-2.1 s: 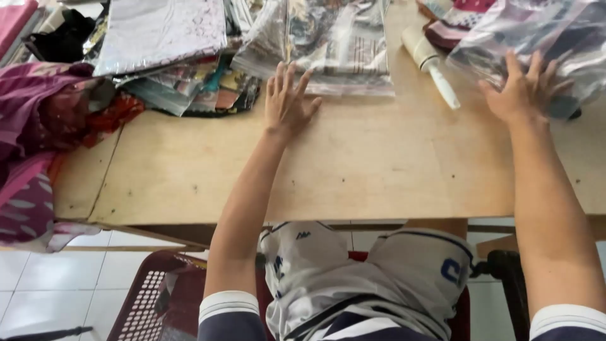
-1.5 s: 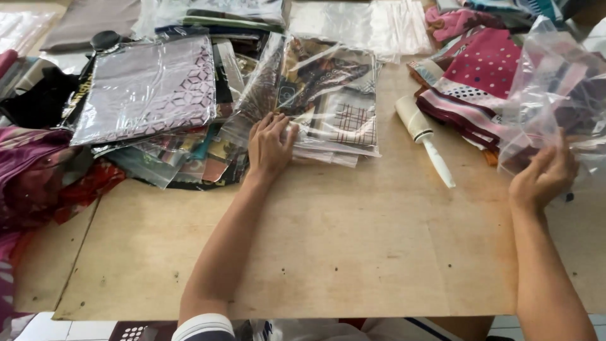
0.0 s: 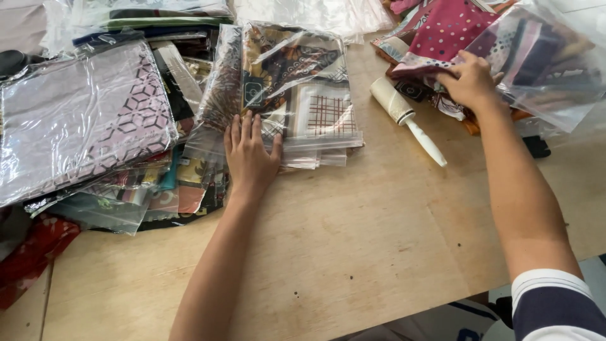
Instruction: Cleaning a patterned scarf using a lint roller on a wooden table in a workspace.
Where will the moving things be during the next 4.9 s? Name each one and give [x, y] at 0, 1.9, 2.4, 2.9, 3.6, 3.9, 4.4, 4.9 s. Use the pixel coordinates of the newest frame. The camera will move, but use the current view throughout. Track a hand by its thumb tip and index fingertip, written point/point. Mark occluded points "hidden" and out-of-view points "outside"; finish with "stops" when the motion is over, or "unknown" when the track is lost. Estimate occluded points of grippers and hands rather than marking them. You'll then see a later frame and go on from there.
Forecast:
magenta polka-dot scarf: [447, 40] [359, 236] [359, 236] [359, 236] [352, 227] [340, 213] [347, 228] [344, 227]
white lint roller: [403, 114] [403, 114] [403, 114] [403, 114] [402, 113] [390, 100] stops

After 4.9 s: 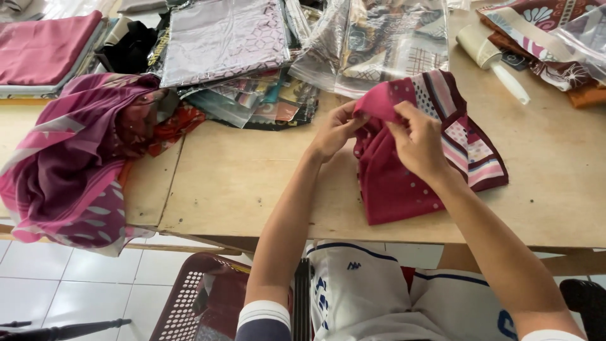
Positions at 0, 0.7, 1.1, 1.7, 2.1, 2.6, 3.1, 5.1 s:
magenta polka-dot scarf: [417, 152] [446, 120] [555, 111] [405, 155] [385, 155] [366, 151] [344, 173] hidden
left hand: [372, 117]/[375, 114] [379, 149]/[372, 135] [320, 100]/[332, 104] [320, 55]/[314, 97] [296, 58]/[302, 88] [224, 59]/[235, 86] [202, 67]/[203, 93] unknown
right hand: [384, 120]/[385, 119] [517, 31]/[481, 29] outside [501, 90]/[522, 53] [398, 170]/[449, 131] [433, 174]/[448, 165] [410, 204]/[434, 184] unknown

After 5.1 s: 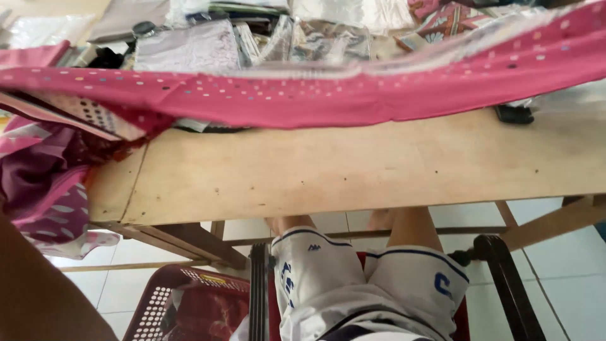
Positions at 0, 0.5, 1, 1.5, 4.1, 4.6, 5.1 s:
white lint roller: [402, 67] [402, 67] [402, 67] [406, 68] hidden hidden [467, 166]

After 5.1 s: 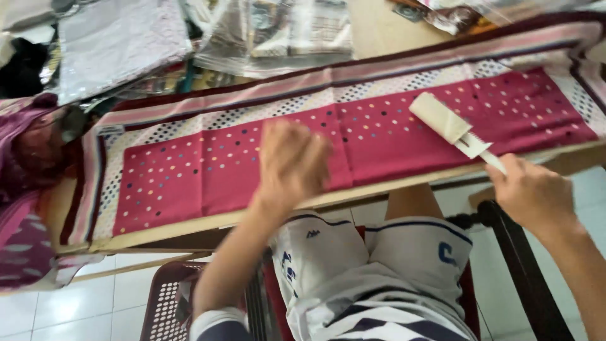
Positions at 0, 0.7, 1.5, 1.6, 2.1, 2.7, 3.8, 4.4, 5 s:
magenta polka-dot scarf: [339, 137] [339, 137] [339, 137] [339, 137] [339, 137] [339, 137] [339, 137] [350, 118] [350, 121]
white lint roller: [458, 134] [469, 140] [520, 113] [502, 117] [410, 139] [433, 138] [336, 159] [334, 151] [334, 151]
left hand: [309, 149]/[313, 164] [228, 113]/[234, 114] [236, 103]/[236, 113] [240, 101]/[239, 107] [239, 101]/[240, 111] [239, 102]/[242, 112] [326, 117]/[326, 117] [324, 112]/[322, 120] [325, 113]/[323, 122]
right hand: [502, 166]/[517, 172] [507, 183]/[520, 187] [517, 164]/[528, 175] unknown

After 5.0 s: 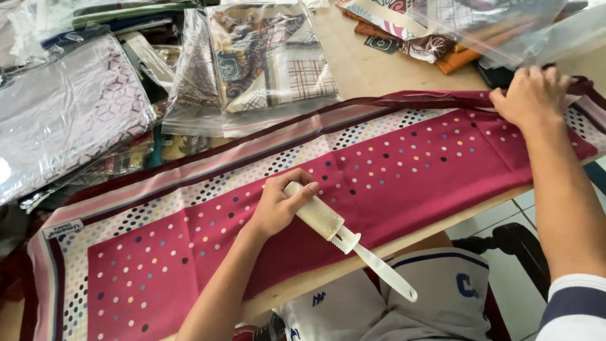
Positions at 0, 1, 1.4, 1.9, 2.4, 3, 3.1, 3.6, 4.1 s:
black smartphone: [495, 73] [520, 82] [523, 85] [489, 84] [463, 63] [471, 64] [471, 64] hidden hidden
right hand: [490, 90]/[520, 81] [509, 116]/[549, 64] [505, 118]/[555, 67] [475, 96]/[509, 73] [442, 58]/[496, 32] [524, 84]/[531, 76] [523, 56]/[527, 52] [549, 56]/[587, 20] [583, 111]/[602, 127]

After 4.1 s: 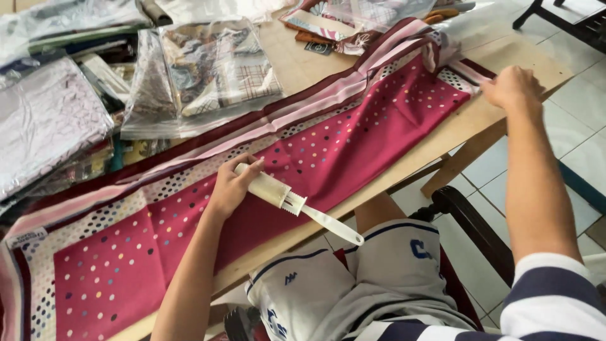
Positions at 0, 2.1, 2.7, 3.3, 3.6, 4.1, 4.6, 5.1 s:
white lint roller: [287, 199] [399, 134] [378, 149] [379, 144] [380, 144] [387, 140] [427, 105] [467, 70]
left hand: [262, 164]/[261, 174] [228, 157]/[222, 168] [219, 155]/[212, 168] [218, 155]/[211, 168] [219, 155]/[210, 168] [218, 157]/[211, 171] [222, 158]/[215, 166] [214, 156]/[204, 167]
right hand: [486, 86]/[502, 97] [422, 173]/[420, 157] [407, 176]/[409, 163] [408, 175]/[409, 163] [409, 174]/[411, 162] [419, 168]/[422, 156] [441, 141]/[438, 135] [486, 97]/[492, 96]

